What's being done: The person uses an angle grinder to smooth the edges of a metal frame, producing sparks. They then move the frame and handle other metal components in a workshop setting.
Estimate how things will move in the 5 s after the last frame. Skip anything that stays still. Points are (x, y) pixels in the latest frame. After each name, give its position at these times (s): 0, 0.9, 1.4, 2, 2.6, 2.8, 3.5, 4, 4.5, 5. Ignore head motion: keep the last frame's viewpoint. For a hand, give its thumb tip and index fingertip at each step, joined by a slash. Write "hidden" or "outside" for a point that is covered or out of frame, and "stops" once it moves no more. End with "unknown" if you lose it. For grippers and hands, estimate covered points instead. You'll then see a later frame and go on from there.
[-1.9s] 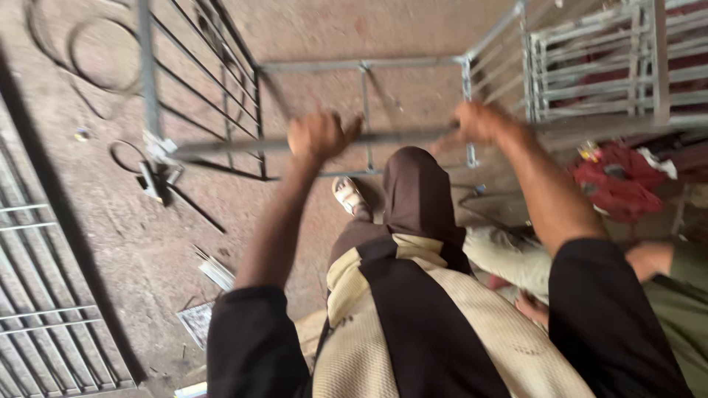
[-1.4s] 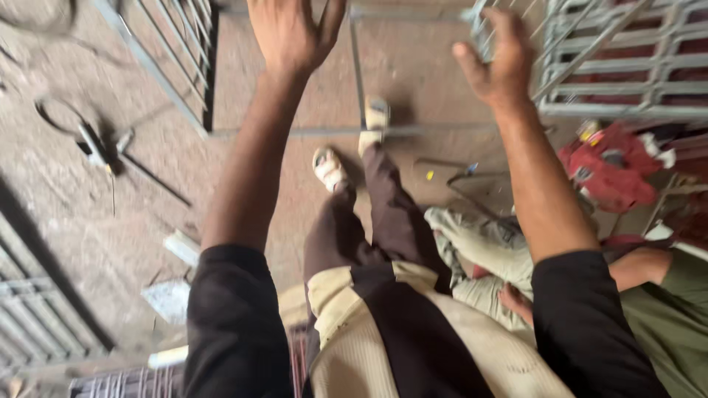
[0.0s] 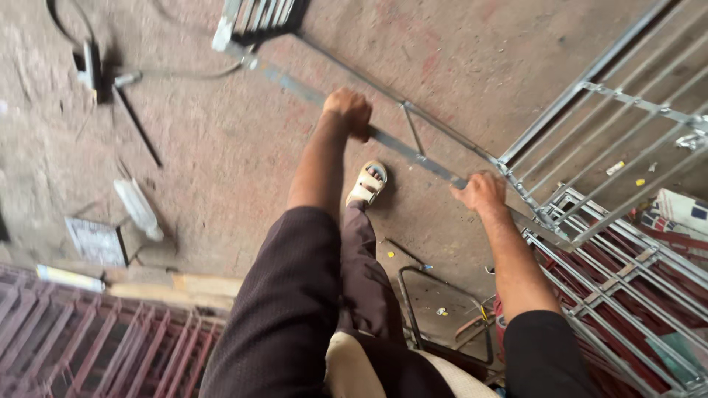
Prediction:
large open steel cage frame with barred ends: (415, 99) (435, 80) (391, 172) (367, 185) (374, 187) stops
left hand: (361, 142)/(354, 127) (356, 139)/(351, 123) (341, 171)/(336, 159) (317, 230)/(314, 204) (212, 326)/(193, 313) (231, 308)/(216, 290) (233, 318)/(220, 301) (264, 318)/(248, 298) (293, 322)/(279, 305) (278, 374)/(266, 366)
right hand: (448, 189)/(467, 186) (441, 188)/(455, 180) (427, 217)/(451, 215) (395, 262)/(420, 248) (403, 360)/(424, 359) (398, 359)/(418, 358) (400, 384)/(415, 381) (428, 377)/(440, 374) (461, 362)/(470, 355) (436, 324)/(448, 313)

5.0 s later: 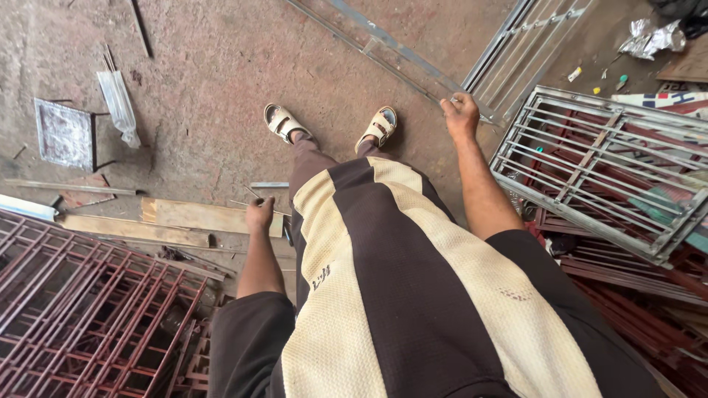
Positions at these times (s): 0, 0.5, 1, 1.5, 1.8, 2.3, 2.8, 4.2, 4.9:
left hand: (275, 191)/(260, 194) (241, 147)/(232, 148) (199, 153)/(195, 155) (155, 126)/(161, 128) (104, 82)/(105, 89) outside outside outside outside
right hand: (441, 99)/(452, 93) (407, 91)/(424, 84) (350, 43)/(368, 30) outside outside outside outside outside outside

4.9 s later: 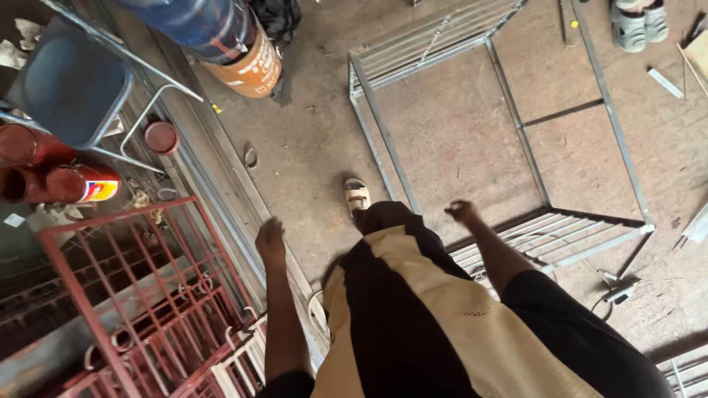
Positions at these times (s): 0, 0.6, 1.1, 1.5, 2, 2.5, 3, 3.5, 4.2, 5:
left hand: (278, 219)/(276, 213) (243, 40)/(244, 41) outside outside outside outside outside outside outside outside
right hand: (440, 206)/(447, 198) (400, 81)/(414, 89) (397, 15)/(405, 26) outside outside outside outside outside outside outside

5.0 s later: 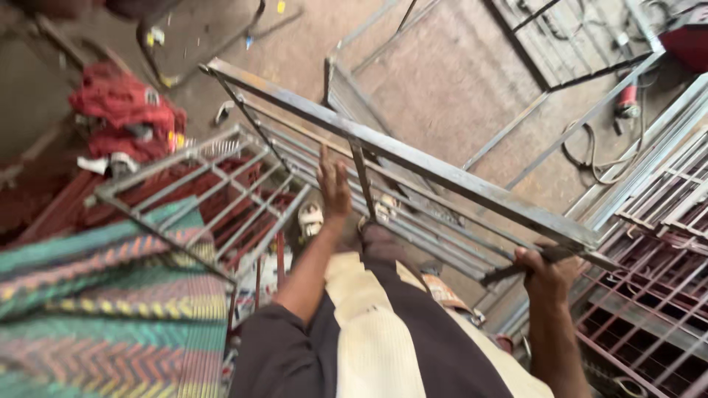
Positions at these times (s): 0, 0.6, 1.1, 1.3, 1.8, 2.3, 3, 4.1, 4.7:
silver barred steel panel with latch tabs: (371, 177) (449, 154) (422, 148) (415, 152) (404, 148) (366, 116) (377, 149) (445, 160) (450, 149)
left hand: (338, 159)/(334, 148) (508, 90)/(493, 116) (522, 69)/(499, 81) (504, 77)/(488, 83) (491, 77)/(475, 87) (443, 77)/(445, 72) (390, 108)/(372, 103) (411, 102)/(399, 94) (389, 122)/(378, 107)
right hand: (523, 247)/(532, 242) (639, 226)/(639, 231) (552, 191)/(548, 195) (555, 174)/(548, 180) (542, 150)/(539, 158) (536, 275)/(520, 283) (438, 181)/(453, 184) (439, 188)/(447, 197) (437, 170)/(441, 182)

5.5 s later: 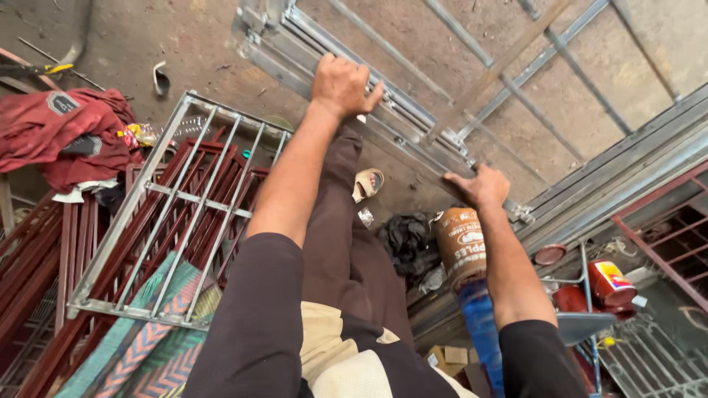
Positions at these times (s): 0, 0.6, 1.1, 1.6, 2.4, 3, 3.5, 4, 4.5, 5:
silver barred steel panel with latch tabs: (492, 72) (465, 91) (457, 100) (431, 116) (428, 97) (432, 113) (456, 94) (485, 68) (486, 61) (491, 66)
left hand: (383, 81)/(360, 77) (375, 73)/(354, 74) (366, 68)/(353, 75) (359, 64)/(347, 72) (345, 62)/(334, 67) (362, 67)/(348, 74) (366, 71)/(351, 79) (370, 71)/(357, 77) (364, 73)/(350, 79) (367, 69)/(350, 73)
right hand: (444, 173)/(475, 165) (447, 162)/(475, 159) (442, 160)/(470, 164) (444, 164)/(473, 170) (439, 161)/(468, 166) (459, 154)/(471, 167) (463, 151)/(473, 164) stops

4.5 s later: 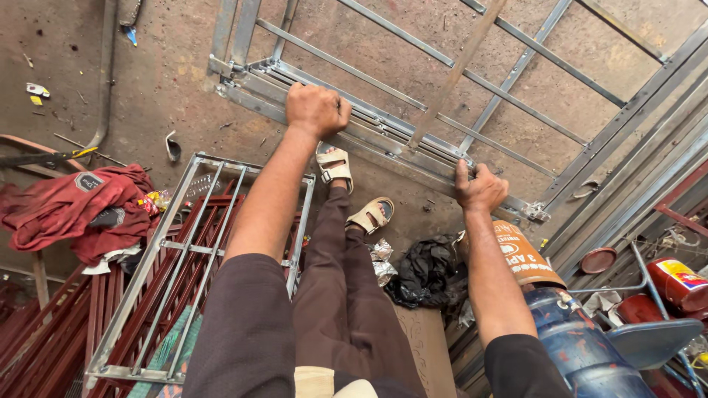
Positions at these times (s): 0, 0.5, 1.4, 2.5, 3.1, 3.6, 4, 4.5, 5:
silver barred steel panel with latch tabs: (459, 66) (466, 71) (466, 70) (460, 72) (413, 116) (416, 115) (420, 102) (428, 92) (437, 66)
left hand: (343, 98)/(332, 107) (345, 95)/(332, 102) (346, 98)/(332, 106) (342, 95)/(327, 102) (321, 98)/(314, 99) (323, 96)/(313, 100) (324, 96)/(313, 101) (331, 96)/(319, 102) (334, 99)/(320, 104)

